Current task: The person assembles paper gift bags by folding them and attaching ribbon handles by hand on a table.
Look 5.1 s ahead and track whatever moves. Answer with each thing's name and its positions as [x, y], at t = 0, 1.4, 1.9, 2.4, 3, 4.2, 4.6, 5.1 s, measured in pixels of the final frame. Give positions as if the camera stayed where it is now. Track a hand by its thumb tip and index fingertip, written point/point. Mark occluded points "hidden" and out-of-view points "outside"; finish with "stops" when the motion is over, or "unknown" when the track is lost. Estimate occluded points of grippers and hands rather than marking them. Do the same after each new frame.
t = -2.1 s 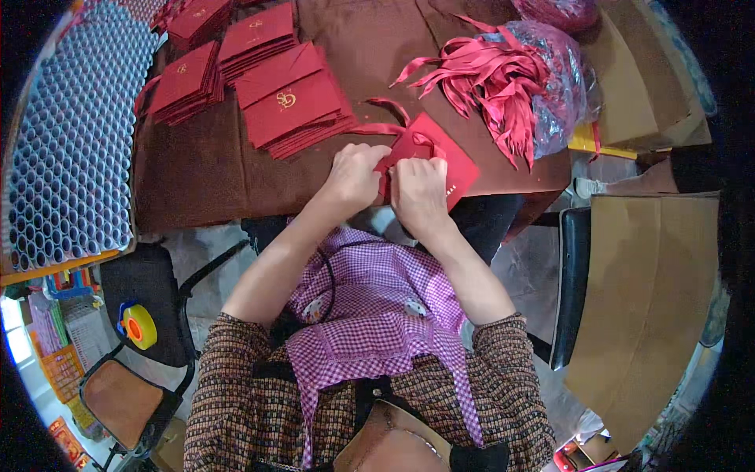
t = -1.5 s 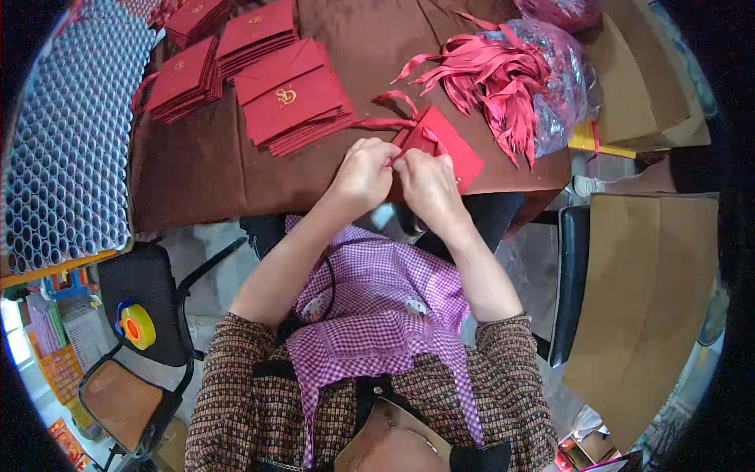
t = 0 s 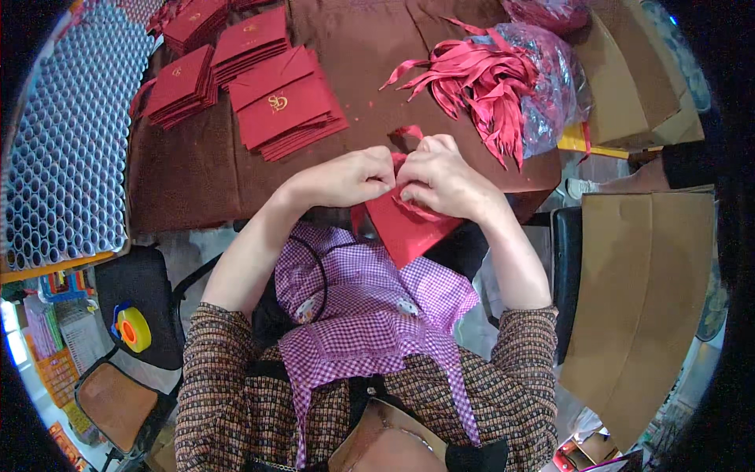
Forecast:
red paper gift bag with gold logo: [410, 222] [408, 227] [408, 238] [414, 245] [401, 224] [387, 203] [408, 149] outside
red satin ribbon handle: [402, 147] [395, 164] [400, 172] [379, 187] [380, 171] [395, 156] [416, 117] outside
left hand: [382, 190]/[386, 187] [379, 201]/[383, 198] [379, 210]/[384, 204] [350, 162]/[354, 164] [382, 216]/[392, 200] [355, 184]/[368, 174] [348, 128]/[374, 128] [360, 185]/[362, 181]
right hand: [406, 194]/[406, 183] [409, 192]/[405, 176] [407, 210]/[404, 208] [429, 222]/[417, 221] [404, 178]/[411, 182] [446, 162]/[455, 142] [436, 201]/[417, 158] outside

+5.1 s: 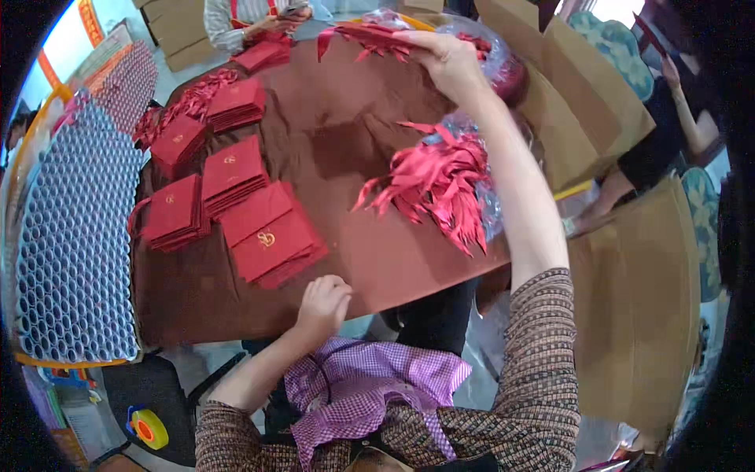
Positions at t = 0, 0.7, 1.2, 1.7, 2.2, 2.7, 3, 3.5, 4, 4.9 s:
red paper gift bag with gold logo: [377, 38] [377, 119] [370, 122] stops
red satin ribbon handle: [340, 32] [364, 101] [348, 102] stops
left hand: [348, 298]/[349, 294] [355, 301]/[356, 297] [324, 323]/[331, 311] [204, 323]/[196, 299] [205, 322]/[198, 303] [201, 292]/[198, 287] [241, 272]/[230, 264] [261, 271]/[244, 255] [274, 274]/[257, 256] [237, 231]/[217, 223]
right hand: [418, 49]/[400, 29] [386, 142]/[378, 130] [372, 334]/[373, 330] [357, 337]/[352, 334] [368, 297]/[355, 292] [366, 320]/[361, 310] [362, 313]/[353, 309] [293, 260]/[285, 263] [288, 258]/[286, 267] [309, 205]/[312, 199]

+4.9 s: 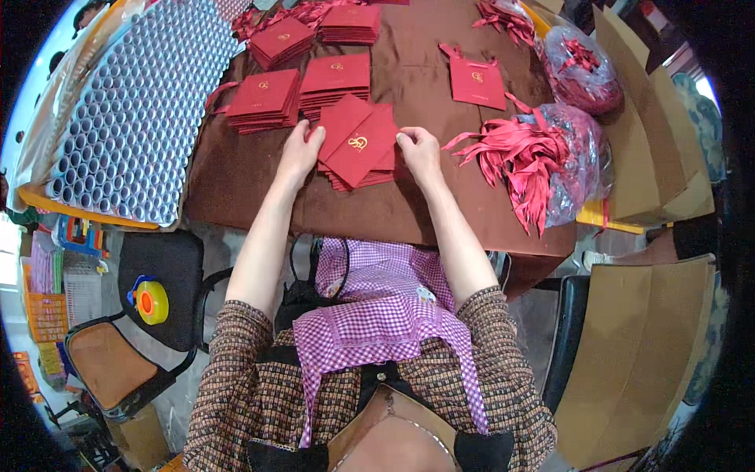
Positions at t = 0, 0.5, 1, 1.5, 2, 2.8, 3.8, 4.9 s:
red paper gift bag with gold logo: [356, 139] [358, 136] [366, 150] [364, 155] [366, 158] [365, 150] [362, 152] [434, 208]
red satin ribbon handle: hidden hidden hidden hidden hidden hidden [459, 142] [491, 168]
left hand: [324, 131]/[305, 120] [319, 114]/[316, 116] [340, 153]/[349, 153] [343, 184]/[359, 195] [378, 132]/[364, 126] [354, 138]/[338, 118] [348, 132]/[340, 119] [421, 190]/[422, 175]
right hand: [400, 133]/[403, 129] [401, 156]/[400, 165] [383, 124]/[396, 135] [433, 119]/[431, 114] [381, 191]/[371, 192] [422, 153]/[422, 147] [459, 164]/[457, 157] [464, 194]/[467, 191]

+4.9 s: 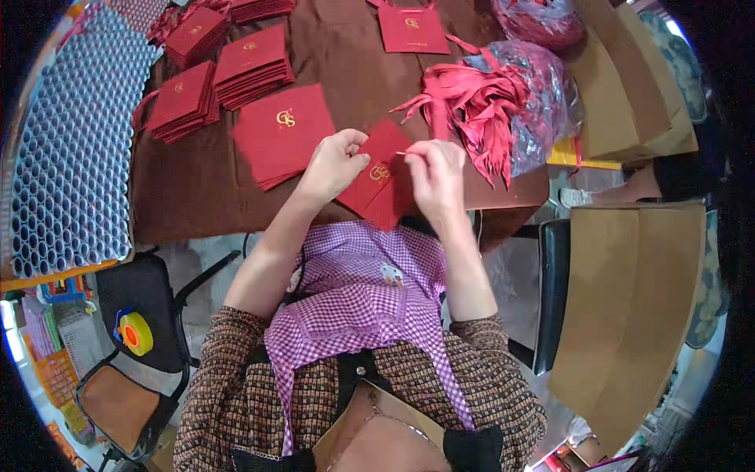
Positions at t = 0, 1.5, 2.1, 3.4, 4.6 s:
red paper gift bag with gold logo: [380, 177] [409, 185] [409, 194] [409, 197] [403, 201]
red satin ribbon handle: [438, 123] [462, 151] [463, 158] [470, 185] [468, 182]
left hand: [364, 159]/[363, 142] [399, 171]/[402, 155] [401, 175]/[402, 156] stops
right hand: [411, 156]/[413, 153] [423, 166]/[428, 164] [422, 165]/[428, 166] [420, 177]/[427, 178] [414, 172]/[420, 176]

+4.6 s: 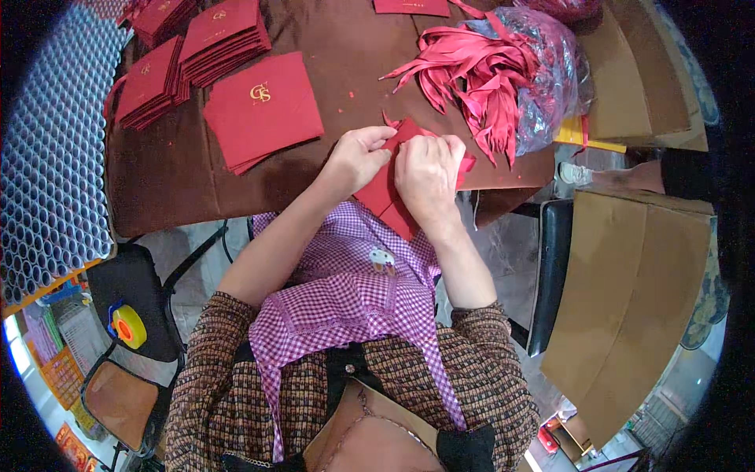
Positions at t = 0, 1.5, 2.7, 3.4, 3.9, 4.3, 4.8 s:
stack of flat red paper bags: [263, 112] [263, 112] [252, 111] [238, 115] stops
red paper gift bag with gold logo: [393, 179] [399, 187] [404, 175] [386, 177] [370, 173] [376, 161] [394, 162]
red satin ribbon handle: [466, 160] [420, 157] [396, 119] [387, 128] [404, 131] [374, 117] [387, 125]
left hand: [389, 155]/[393, 132] [394, 142]/[397, 137] [325, 126]/[328, 105] [357, 155]/[349, 147] [339, 150]/[332, 144] [341, 132]/[342, 122] [347, 144]/[359, 130]
right hand: [406, 147]/[412, 152] [418, 140]/[415, 134] [427, 125]/[427, 119] [401, 118]/[398, 114] [415, 73]/[418, 74] [415, 135]/[405, 120] [381, 161]/[383, 152]

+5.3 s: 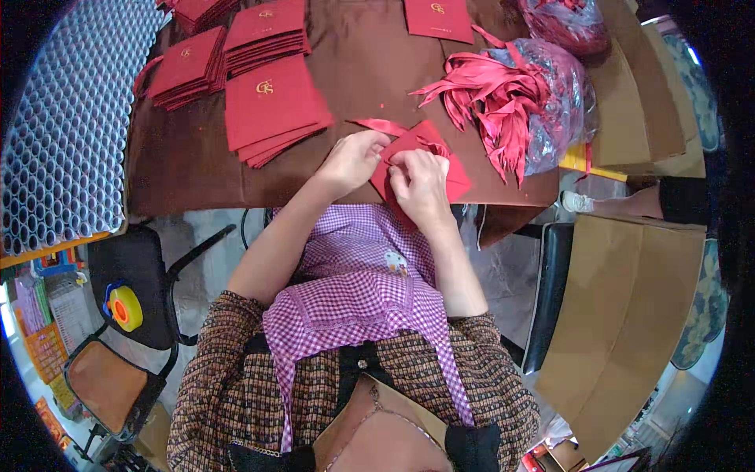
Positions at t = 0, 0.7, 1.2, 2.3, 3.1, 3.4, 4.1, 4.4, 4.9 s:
red paper gift bag with gold logo: [418, 172] [426, 161] [431, 164] [432, 165] [421, 190] [412, 204] [420, 191] [413, 198] [395, 194]
red satin ribbon handle: [409, 136] [404, 131] [409, 138] [410, 137] [404, 145] [397, 141] [425, 157] [421, 168] [417, 143]
left hand: [376, 155]/[384, 140] [377, 153]/[389, 139] [378, 156]/[391, 139] [378, 162]/[392, 144] [387, 176]/[391, 173] [392, 181]/[392, 177] [370, 154]/[377, 145] [392, 188]/[406, 182] [375, 176]/[390, 155]
right hand: [394, 168]/[397, 162] [397, 168]/[403, 170] [389, 170]/[397, 173] [393, 172]/[399, 153] [414, 173]/[414, 165] [418, 176]/[409, 162] [439, 170]/[435, 163] [461, 135]/[461, 128] [453, 152]/[477, 123]

